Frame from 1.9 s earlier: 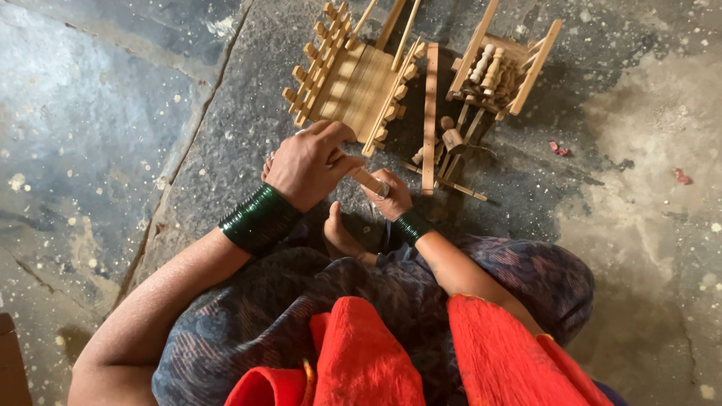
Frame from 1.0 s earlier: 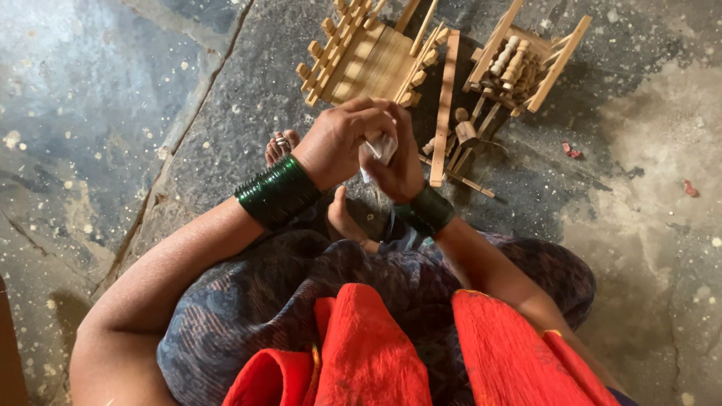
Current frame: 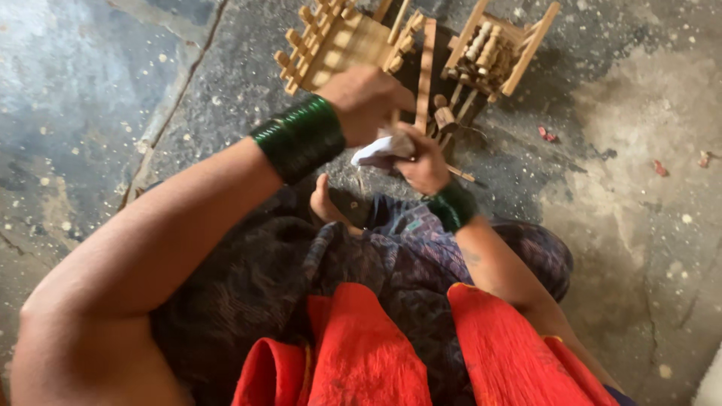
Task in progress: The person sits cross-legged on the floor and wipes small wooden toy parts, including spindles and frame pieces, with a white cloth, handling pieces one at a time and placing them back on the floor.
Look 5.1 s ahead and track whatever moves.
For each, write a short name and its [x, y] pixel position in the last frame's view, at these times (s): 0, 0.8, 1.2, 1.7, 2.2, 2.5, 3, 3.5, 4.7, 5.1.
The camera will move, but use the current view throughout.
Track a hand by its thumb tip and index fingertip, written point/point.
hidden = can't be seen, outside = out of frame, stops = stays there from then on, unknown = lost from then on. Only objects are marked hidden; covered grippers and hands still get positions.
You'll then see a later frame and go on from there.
white cloth: [381, 150] [385, 135] [389, 146] [395, 121] [387, 151] [393, 159] [387, 133] [388, 150] [388, 141] [381, 162]
flat wooden bar: [394, 120] [365, 112] [376, 117] [391, 111] [369, 113] [376, 112] [381, 111] [385, 123] [399, 126] [395, 129]
left hand: [382, 118]/[398, 116] [371, 75]/[348, 85] [378, 79]/[369, 70] [395, 102]/[393, 86] [366, 84]/[342, 88] [372, 82]/[354, 83] [381, 93]/[358, 97] [369, 94]/[364, 101] [389, 162]/[412, 132] [379, 153]/[398, 119]
right hand: [388, 160]/[387, 121] [392, 143]/[395, 103] [388, 146]/[387, 117] [391, 130]/[402, 113] [390, 148]/[384, 139] [393, 153]/[389, 139] [390, 132]/[391, 119] [389, 139]/[393, 122] [379, 144]/[389, 126] [376, 153]/[384, 134]

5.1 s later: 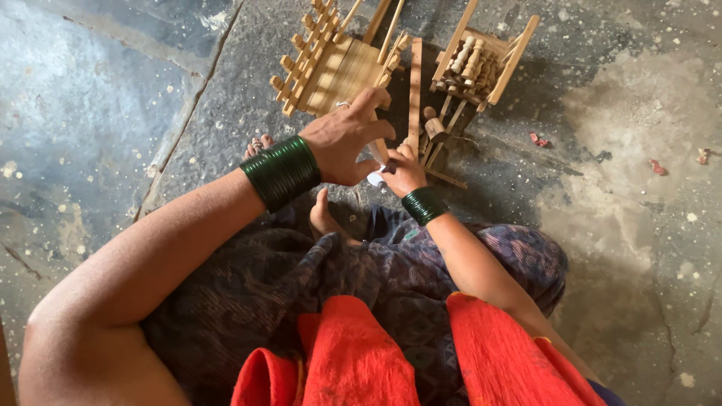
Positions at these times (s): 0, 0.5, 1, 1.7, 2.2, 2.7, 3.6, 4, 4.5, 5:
white cloth: [378, 176] [369, 165] [401, 168] [415, 167] [488, 117] [433, 132] [399, 142] [403, 131] [412, 125] [409, 134]
flat wooden bar: [379, 142] [412, 89] [424, 73] [414, 100] [392, 102] stops
wooden peg figure with round head: [433, 125] [433, 125] [433, 125] [433, 125] [433, 125] [437, 119] [384, 147] [387, 132] stops
left hand: [372, 167]/[388, 134] [362, 125]/[370, 60] [350, 185]/[352, 174] [342, 186]/[342, 174] [339, 189]/[339, 178] [338, 191]/[339, 180] [366, 147]/[377, 127] [371, 134]/[372, 113] [384, 127]/[364, 137] [383, 155]/[376, 124]
right hand: [372, 168]/[379, 149] [366, 153]/[377, 147] [396, 142]/[413, 148] [412, 144]/[424, 143] [499, 93]/[512, 86] [422, 130]/[430, 104] [413, 130]/[379, 125] [399, 140]/[397, 119] [410, 130]/[406, 111] [422, 120]/[403, 121]

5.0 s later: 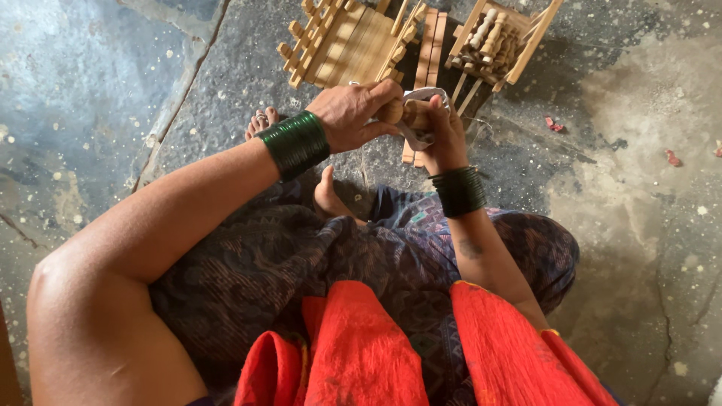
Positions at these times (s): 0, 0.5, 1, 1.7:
wooden peg figure with round head: [407, 113] [417, 110] [413, 110] [421, 104]
left hand: [397, 133]/[391, 100] [396, 95]/[385, 114] [397, 112]/[387, 99] [396, 99]/[385, 107]
right hand: [440, 98]/[418, 99] [423, 116]/[428, 86] [452, 97]/[418, 90] [423, 116]/[440, 76]

